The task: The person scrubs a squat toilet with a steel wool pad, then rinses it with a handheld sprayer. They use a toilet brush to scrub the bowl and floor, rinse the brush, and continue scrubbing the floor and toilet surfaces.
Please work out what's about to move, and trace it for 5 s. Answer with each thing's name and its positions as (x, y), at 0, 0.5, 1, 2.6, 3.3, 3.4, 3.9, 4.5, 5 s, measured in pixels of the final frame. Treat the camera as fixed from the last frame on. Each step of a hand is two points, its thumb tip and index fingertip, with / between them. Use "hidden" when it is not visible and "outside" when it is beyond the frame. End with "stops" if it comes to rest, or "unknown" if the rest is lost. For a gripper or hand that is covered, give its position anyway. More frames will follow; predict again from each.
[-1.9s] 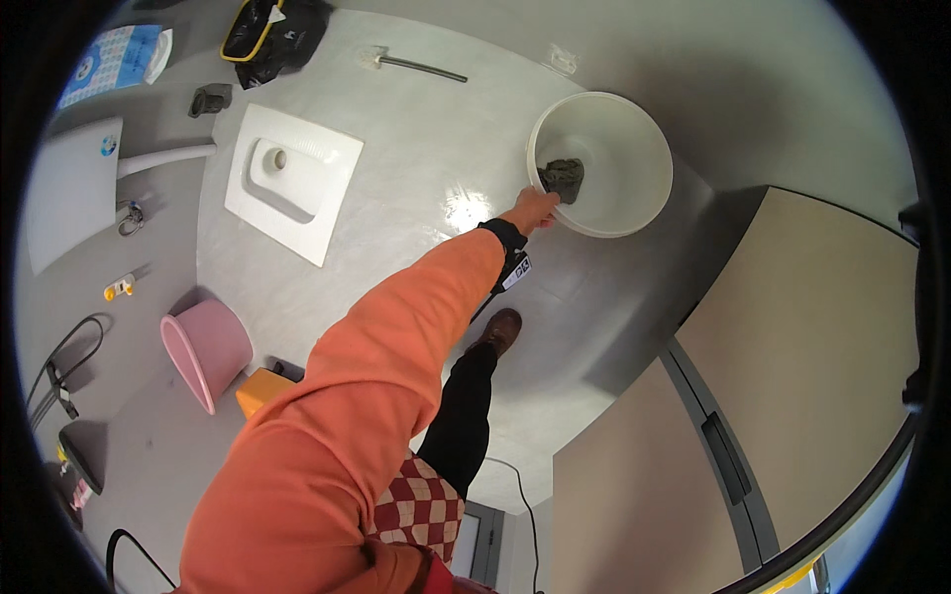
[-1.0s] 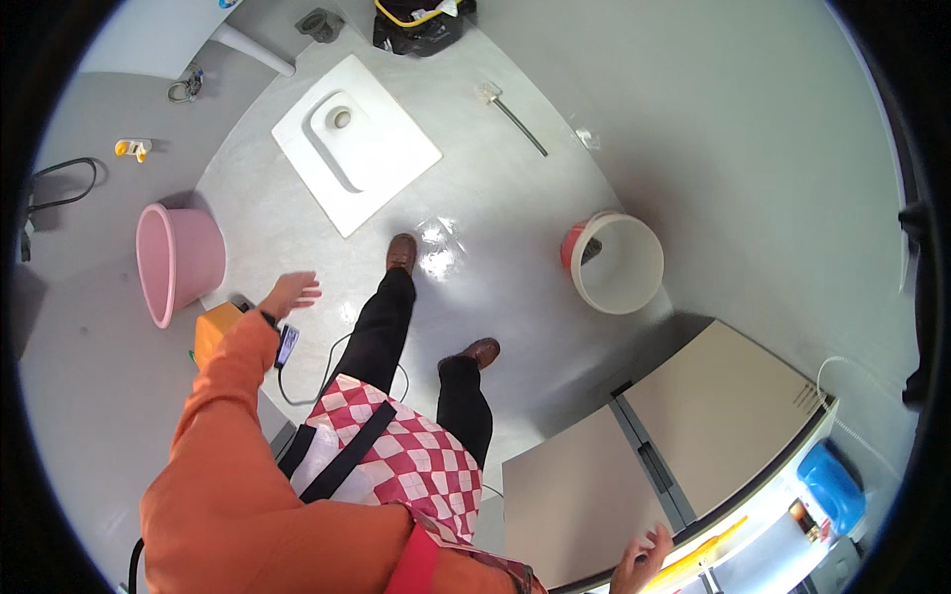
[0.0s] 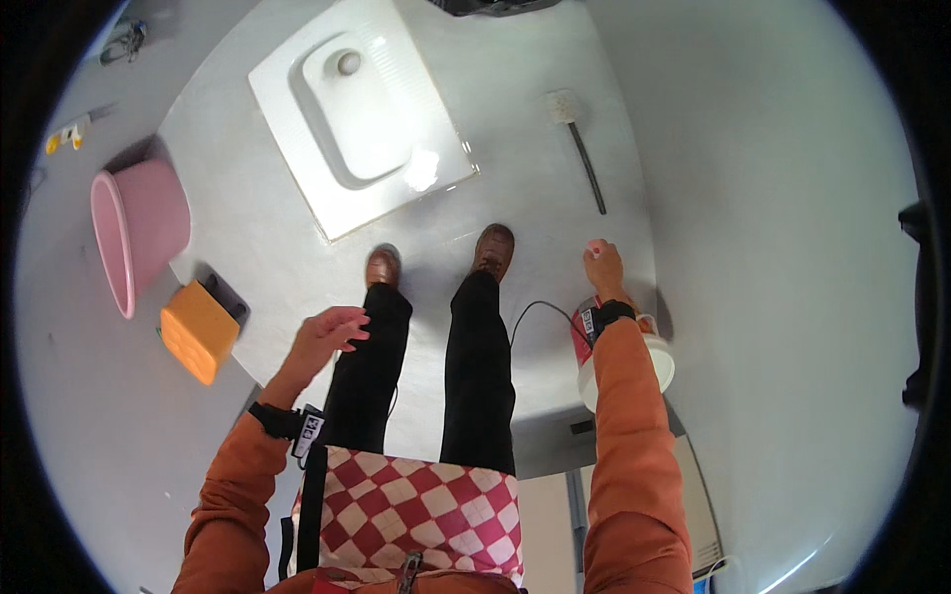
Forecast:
toilet brush with dark handle: (581, 151) (554, 148) (508, 179) (294, 184) (246, 159) (254, 141) (256, 130) (281, 85) (295, 116)
left hand: (354, 323)/(362, 311) (388, 313)/(395, 309) (390, 302)/(397, 304) (357, 270)/(371, 271) (321, 246)/(335, 244) (320, 245)/(333, 243) (312, 241)/(326, 240) (292, 228)/(304, 226) (307, 234)/(320, 234)
right hand: (587, 252)/(593, 243) (588, 217)/(602, 206) (566, 256)/(578, 247) (400, 214)/(399, 199) (342, 189)/(343, 170) (334, 162)/(334, 144) (344, 163)/(349, 145) (355, 98)/(359, 80) (384, 120)/(390, 106)

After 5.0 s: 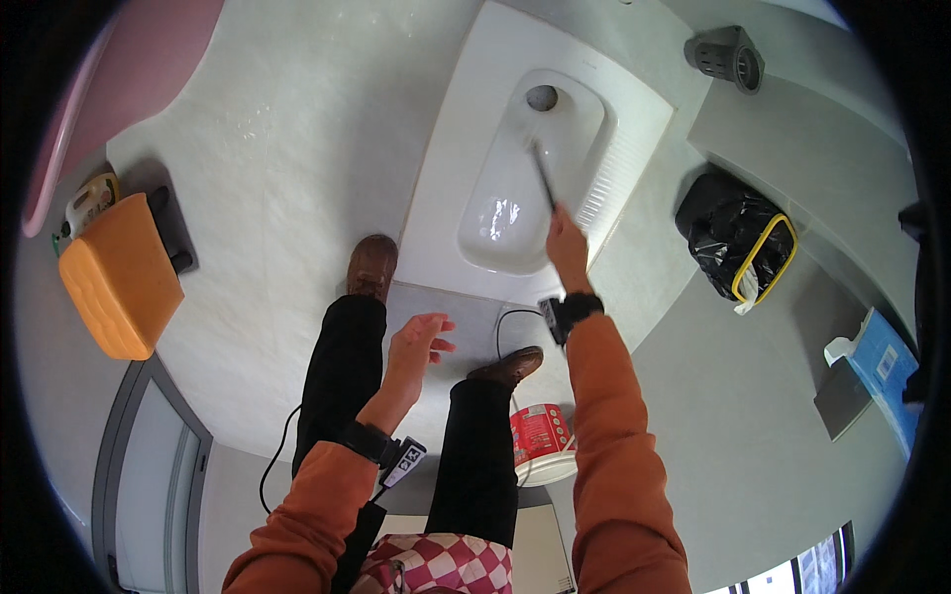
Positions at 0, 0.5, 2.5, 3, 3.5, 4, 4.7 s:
toilet brush with dark handle: (544, 178) (605, 157) (501, 280) (616, 172) (637, 190) (690, 143) (671, 187)
left hand: (439, 320)/(449, 320) (460, 331)/(468, 333) (465, 324)/(475, 326) (440, 298)/(454, 299) (476, 285)/(492, 281) (511, 291)/(524, 290) (526, 291)/(537, 292)
right hand: (561, 215)/(569, 198) (620, 208)/(612, 176) (533, 315)/(528, 288) (654, 218)/(641, 189) (664, 239)/(660, 209) (703, 195)/(708, 172) (684, 229)/(689, 210)

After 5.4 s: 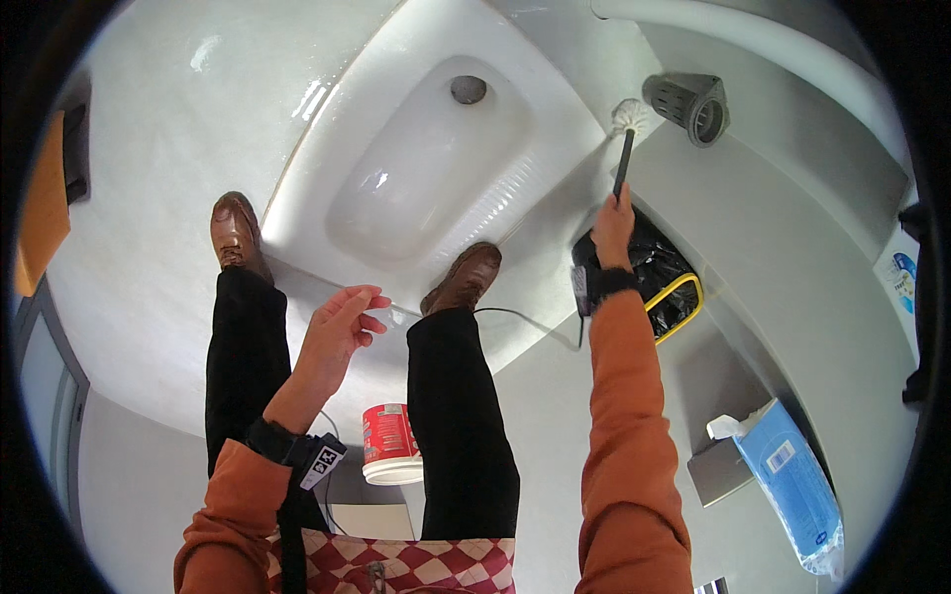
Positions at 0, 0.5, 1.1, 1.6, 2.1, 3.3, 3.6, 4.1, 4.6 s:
toilet brush with dark handle: (624, 157) (617, 113) (613, 76) (590, 10) (612, 18) (593, 58) (608, 57) (616, 5) (580, 118)
left hand: (364, 292)/(379, 294) (352, 289)/(369, 289) (348, 279)/(366, 279) (322, 272)/(345, 272) (321, 262)/(343, 262) (329, 255)/(352, 257) (332, 263)/(353, 262) (342, 264)/(362, 265) (282, 245)/(302, 244)
right hand: (600, 201)/(614, 188) (591, 148)/(607, 136) (599, 122)/(612, 103) (582, 46)/(588, 40) (609, 81)/(616, 53) (593, 104)/(599, 89) (621, 105)/(625, 75) (630, 51)/(638, 21) (555, 178)/(569, 151)

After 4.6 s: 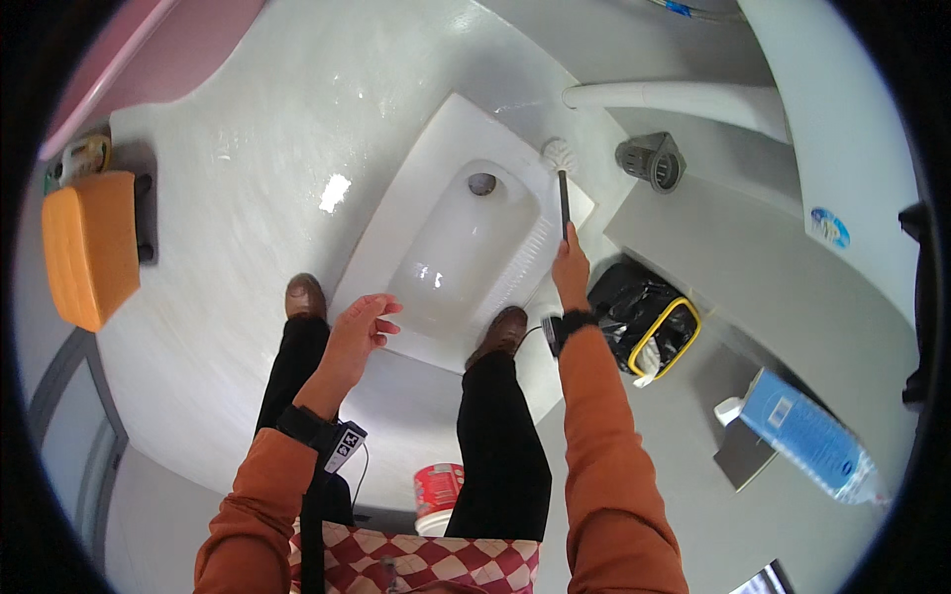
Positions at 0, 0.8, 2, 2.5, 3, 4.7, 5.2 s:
toilet brush with dark handle: (565, 199) (478, 497) outside outside outside (320, 582) (186, 528)
left hand: (377, 299)/(389, 300) (220, 326)/(228, 315) outside (281, 588)/outside outside (331, 578)/(325, 581) (196, 527)/(190, 530)
right hand: (554, 247)/(561, 225) (475, 525)/(477, 506) outside outside outside outside outside

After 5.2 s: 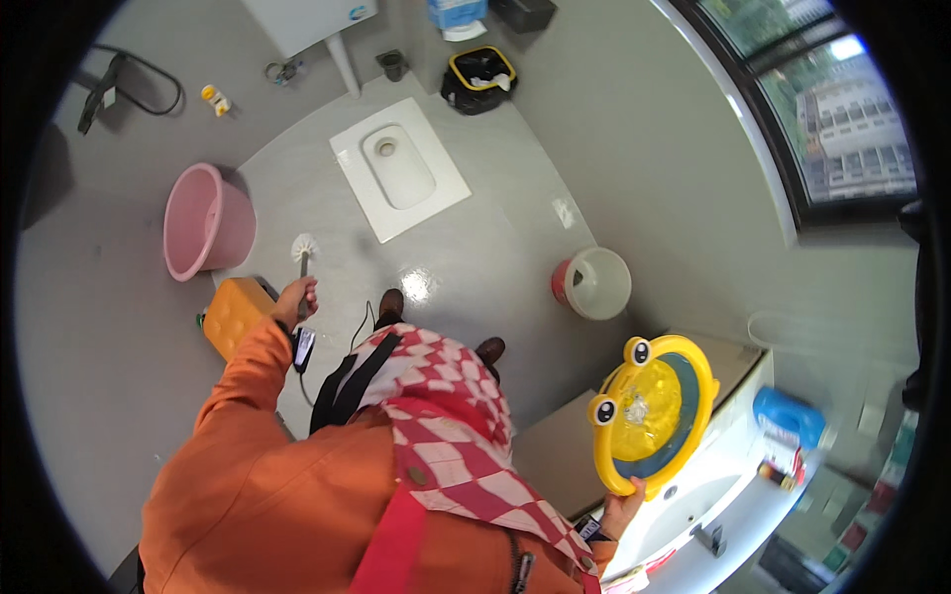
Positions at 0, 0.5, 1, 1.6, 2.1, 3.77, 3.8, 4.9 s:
toilet brush with dark handle: (303, 273) (235, 337) (287, 288) (311, 271) (305, 278) (321, 287) (320, 285) (285, 258)
yellow frog-shaped basin: (652, 414) (486, 239) (469, 213) (433, 172) (452, 161) (498, 298) (501, 301) (660, 523)
left hand: (312, 276)/(308, 285) (241, 347)/(245, 352) (291, 299)/(296, 302) (313, 285)/(320, 287) (310, 292)/(316, 294) (322, 300)/(317, 308) (320, 300)/(314, 307) (283, 278)/(285, 281)
right hand: (632, 478)/(635, 471) (518, 267)/(517, 265) (500, 244)/(503, 241) (450, 162)/(455, 166) (465, 146)/(477, 148) (522, 323)/(532, 326) (526, 330)/(535, 334) (636, 543)/(637, 538)

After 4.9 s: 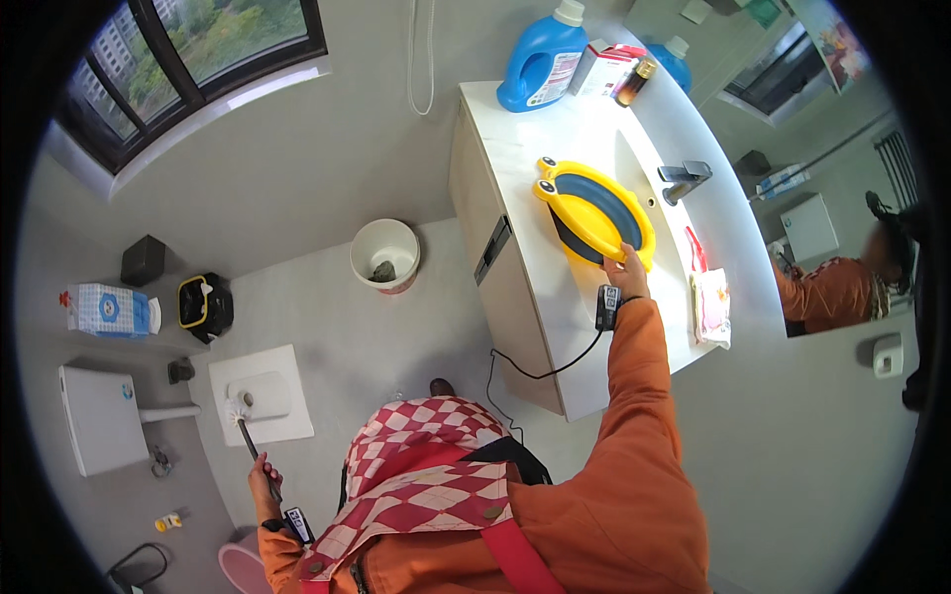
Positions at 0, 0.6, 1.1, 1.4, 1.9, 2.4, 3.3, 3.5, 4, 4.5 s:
toilet brush with dark handle: (250, 444) (248, 463) (259, 503) (252, 490) (262, 424) (269, 386) (310, 399) (310, 363) (323, 362) (310, 367)
yellow frog-shaped basin: (597, 217) (593, 247) (593, 247) (593, 247) (593, 247) hidden hidden hidden hidden hidden
chrome faucet lever: (689, 172) (693, 199) (683, 213) (646, 236) (456, 343) hidden hidden hidden hidden hidden
left hand: (263, 453)/(267, 453) (258, 472)/(262, 479) (261, 498)/(265, 499) (251, 486)/(258, 483) (276, 430)/(286, 424) (292, 423)/(302, 419) (320, 405)/(326, 402) (319, 403)/(325, 399) (312, 405)/(318, 400) (306, 409)/(311, 403)
right hand: (620, 247)/(620, 246) (698, 193)/(688, 185) (723, 197)/(706, 185) (637, 167)/(620, 153) (300, 412)/(303, 407) (286, 379)/(275, 375) (317, 369)/(310, 382) (314, 335)/(307, 350) (336, 343)/(326, 352) (322, 354)/(313, 357)

